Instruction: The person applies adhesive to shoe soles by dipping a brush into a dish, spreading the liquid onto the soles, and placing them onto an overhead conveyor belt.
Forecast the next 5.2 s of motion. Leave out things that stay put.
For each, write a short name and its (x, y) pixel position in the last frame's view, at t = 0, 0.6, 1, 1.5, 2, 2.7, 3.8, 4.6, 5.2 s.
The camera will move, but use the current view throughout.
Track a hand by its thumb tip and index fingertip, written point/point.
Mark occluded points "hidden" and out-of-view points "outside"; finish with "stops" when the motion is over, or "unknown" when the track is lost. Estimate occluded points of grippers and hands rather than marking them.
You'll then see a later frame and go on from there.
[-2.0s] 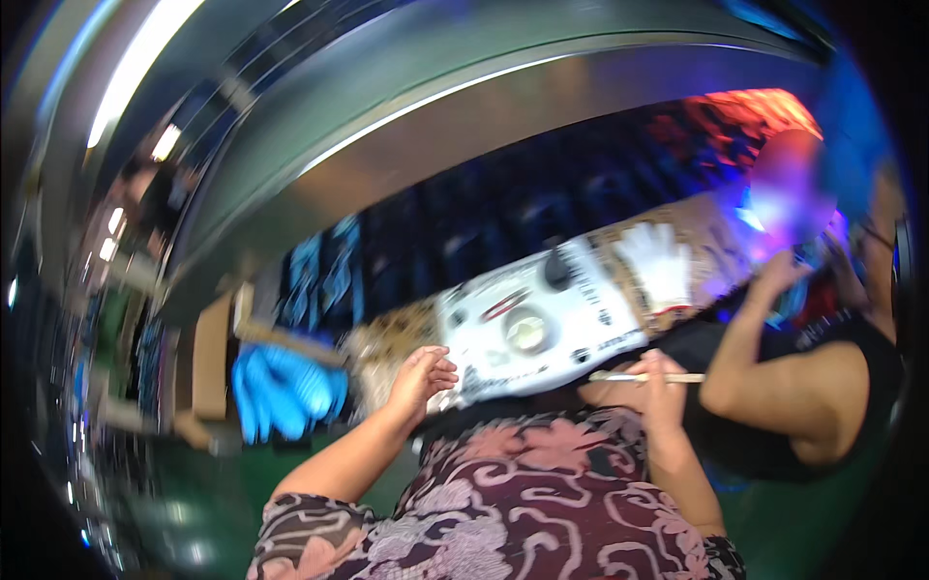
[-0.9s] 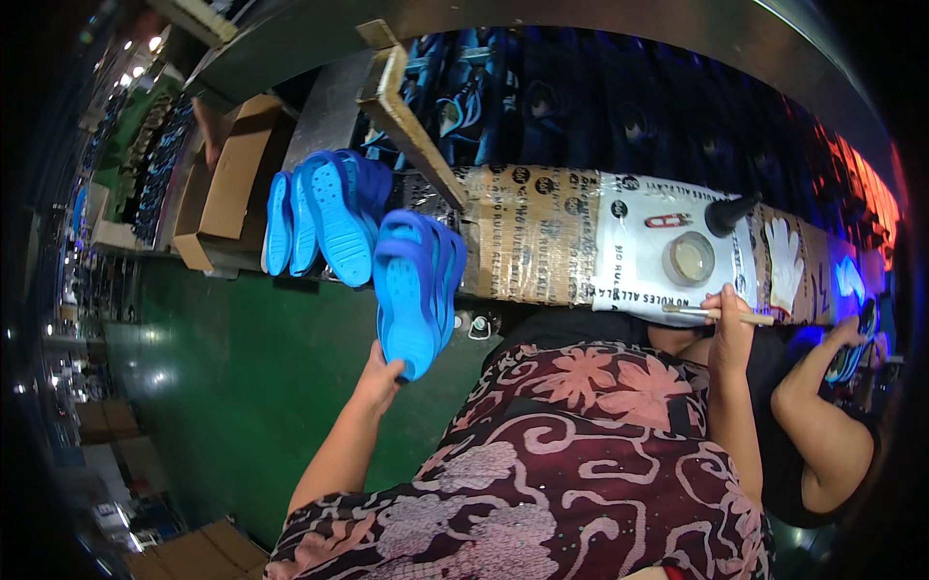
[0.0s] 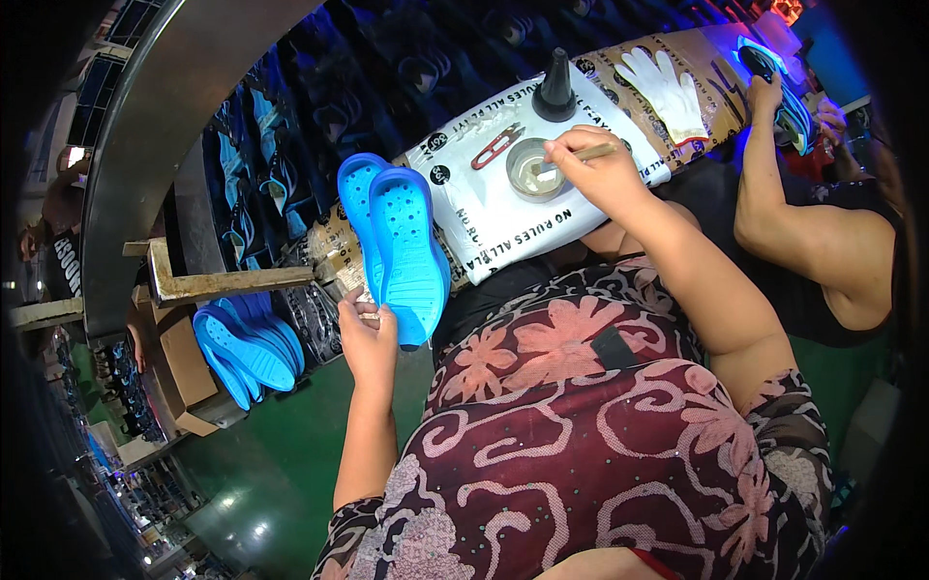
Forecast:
wooden-handled glue brush: (578, 157) (596, 148) (626, 153) (579, 250) (571, 249) (582, 258) (592, 244) (713, 237) (686, 216)
blue shoe sole: (406, 254) (357, 245) (348, 205) (377, 175) (384, 188) (382, 198) (409, 200) hidden hidden
left hand: (384, 310)/(362, 292) (368, 315)/(370, 283) (424, 258)/(394, 231) (466, 248)/(416, 209) (468, 253)/(418, 216) (473, 252)/(432, 231) (478, 255)/(423, 210) unknown
right hand: (549, 150)/(556, 160) (574, 129)/(568, 150) (617, 122)/(599, 146) (538, 234)/(545, 246) (526, 233)/(543, 241) (539, 245)/(550, 252) (545, 226)/(561, 239) (702, 210)/(693, 227) (682, 189)/(667, 214)

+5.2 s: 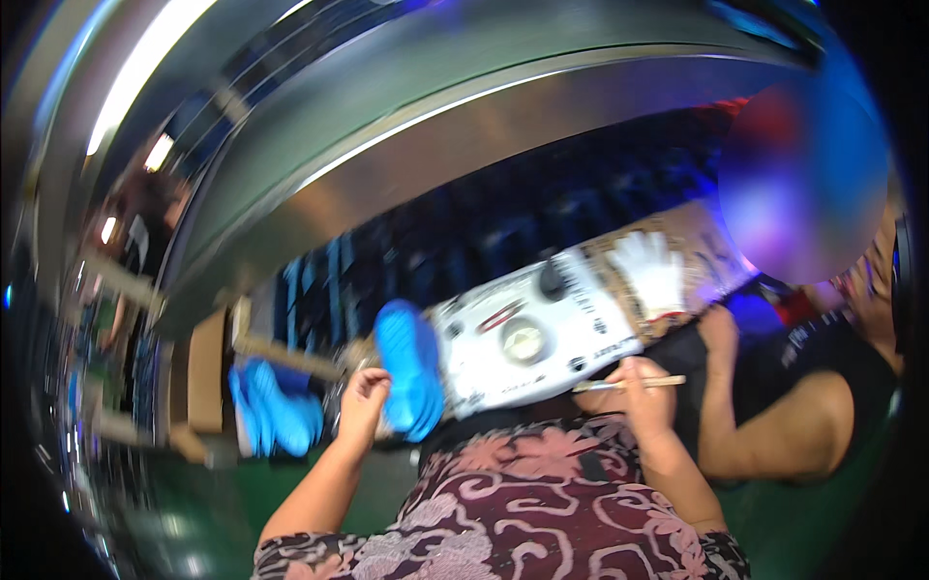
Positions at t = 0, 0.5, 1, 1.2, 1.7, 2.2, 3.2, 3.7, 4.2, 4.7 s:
wooden-handled glue brush: (630, 383) (575, 365) (566, 375) (558, 378) (571, 376) (552, 381) (524, 401) (525, 414) (516, 416) (517, 408)
blue shoe sole: (287, 409) (277, 403) (321, 461) (338, 426) (347, 383) (346, 365) (376, 363) (365, 374) (359, 367) (367, 369)
stack of blue shoe soles: (302, 413) (297, 399) (351, 449) (367, 414) (375, 387) (360, 396) stops
left hand: (385, 379)/(383, 370) (300, 428)/(301, 428) (339, 496)/(341, 475) (358, 461)/(358, 442) (356, 415)/(359, 409) (406, 394)/(390, 371) (437, 390)/(420, 362) (437, 391)/(413, 362) (433, 384)/(413, 357) (434, 379)/(416, 352)
right hand: (628, 361)/(616, 381) (571, 340)/(565, 361) (558, 350)/(555, 372) (550, 354)/(547, 378) (564, 353)/(557, 376) (548, 357)/(535, 376) (497, 387)/(506, 398) (509, 397)/(509, 406) (498, 405)/(504, 410) (503, 395)/(507, 403)

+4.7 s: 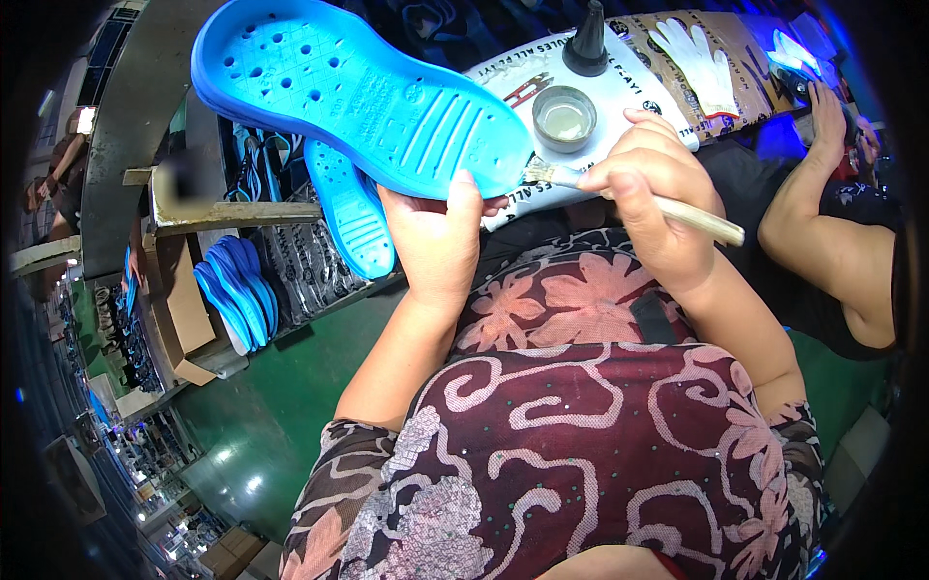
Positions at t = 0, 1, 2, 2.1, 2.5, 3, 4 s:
wooden-handled glue brush: (636, 199) (711, 190) (727, 195) (718, 184) (696, 165) (610, 107) (645, 174)
blue shoe sole: (366, 101) (338, 73) hidden hidden hidden hidden hidden
blue shoe sole: (412, 173) (412, 173) (412, 173) (412, 173) (412, 173) (407, 184) (409, 82)
left hand: (465, 172)/(426, 137) (433, 162)/(371, 111) (513, 42)/(503, 40) (406, 128)/(397, 119) (391, 205)/(366, 189) (396, 232)/(410, 213) (485, 171)/(444, 132)
right hand: (616, 175)/(611, 191) (663, 149)/(661, 171) (719, 168)/(708, 182) (709, 157)/(693, 172) (680, 138)/(661, 156) (585, 95)/(591, 108) (620, 144)/(611, 168)

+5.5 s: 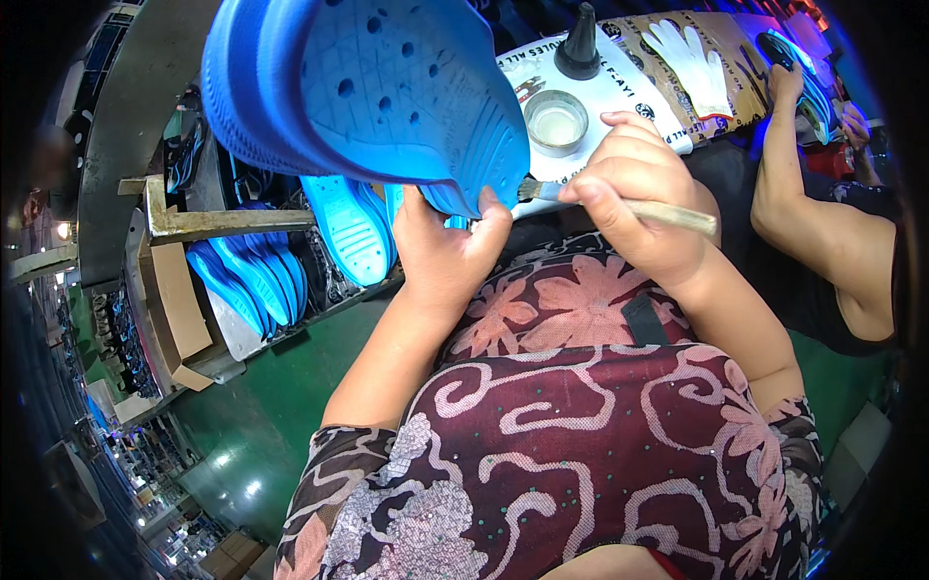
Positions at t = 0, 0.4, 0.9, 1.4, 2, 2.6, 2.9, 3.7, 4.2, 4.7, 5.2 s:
wooden-handled glue brush: (621, 204) (631, 206) (620, 224) (626, 222) (702, 197) (735, 200) (721, 193) (671, 189) (658, 185) (629, 204) (632, 204)
blue shoe sole: (392, 99) (380, 116) (360, 149) (384, 124) (374, 65) hidden hidden hidden hidden hidden hidden
blue shoe sole: (350, 228) (350, 228) (350, 228) (350, 228) (350, 228) (350, 228) (350, 228) (350, 228) (286, 228) (386, 107) (418, 90)
left hand: (486, 192)/(444, 148) (488, 198)/(465, 176) (495, 192)/(474, 159) (489, 191)/(457, 159) (446, 174)/(377, 106) unknown
right hand: (574, 189)/(586, 199) (588, 183)/(599, 198) (568, 206)/(588, 211) (579, 199)/(596, 202) (659, 155)/(661, 181) (724, 170)/(715, 185) (716, 167)/(703, 189) (669, 152)/(647, 181) (658, 149)/(633, 179) (601, 176)/(597, 201) (592, 181)/(600, 198)

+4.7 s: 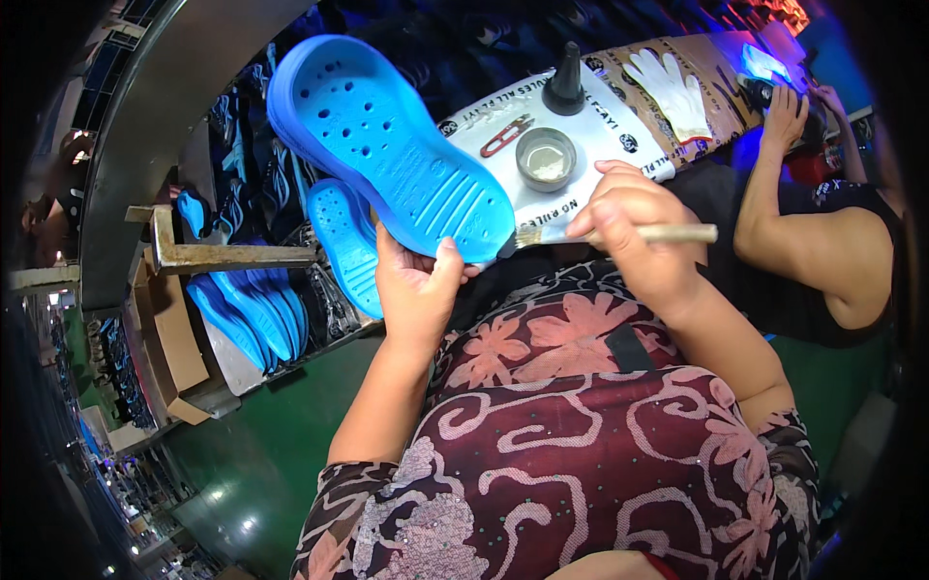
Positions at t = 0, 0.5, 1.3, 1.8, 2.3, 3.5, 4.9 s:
wooden-handled glue brush: (617, 233) (620, 233) (616, 245) (615, 243) (609, 242) (720, 226) (575, 150)
blue shoe sole: (399, 152) (426, 137) (408, 146) (394, 146) (437, 145) hidden hidden
left hand: (451, 234)/(418, 202) (475, 238)/(431, 192) (470, 228)/(431, 195) (474, 224)/(424, 186) (485, 228)/(434, 181) unknown
right hand: (591, 210)/(588, 233) (583, 215)/(590, 229) (574, 236)/(584, 238) (583, 228)/(588, 237) (578, 223)/(587, 231) (713, 201)/(704, 217) (553, 142)/(560, 148)

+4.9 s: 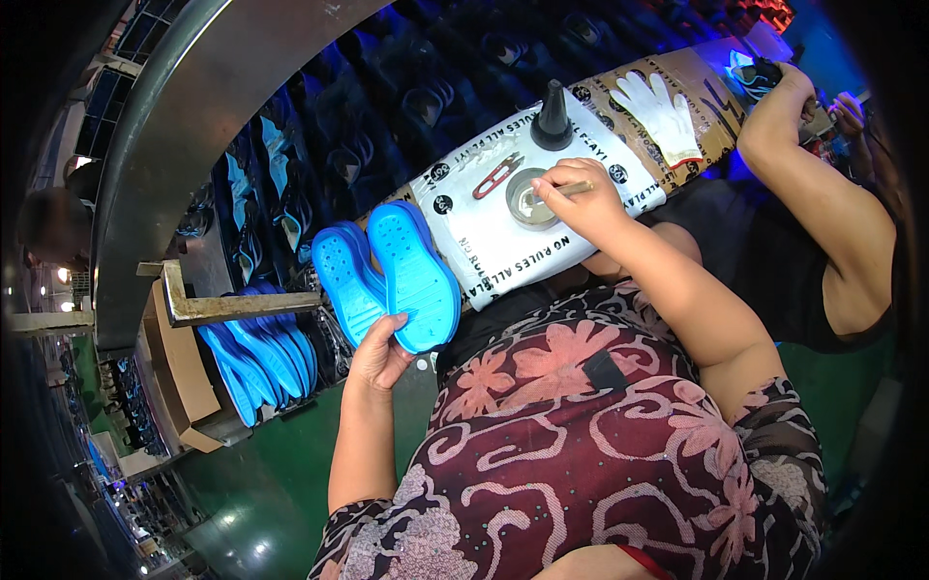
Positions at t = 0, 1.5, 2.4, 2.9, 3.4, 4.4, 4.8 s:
wooden-handled glue brush: (563, 190) (584, 281) (576, 299) (614, 313) (683, 246) (685, 240) (637, 243)
blue shoe sole: (415, 275) (398, 203) (394, 212) (507, 219) (357, 180) hidden hidden
left hand: (405, 316)/(411, 300) (472, 284)/(435, 255) (480, 282)/(455, 266) (480, 281)/(470, 263) (429, 283)/(380, 205) (400, 252)/(388, 226) (368, 306)/(354, 292)
right hand: (541, 184)/(548, 189) (549, 266)/(558, 276) (539, 288)/(555, 290) (535, 291)/(550, 286) (642, 220)/(639, 241) (676, 216)/(665, 233) (623, 220)/(611, 243)

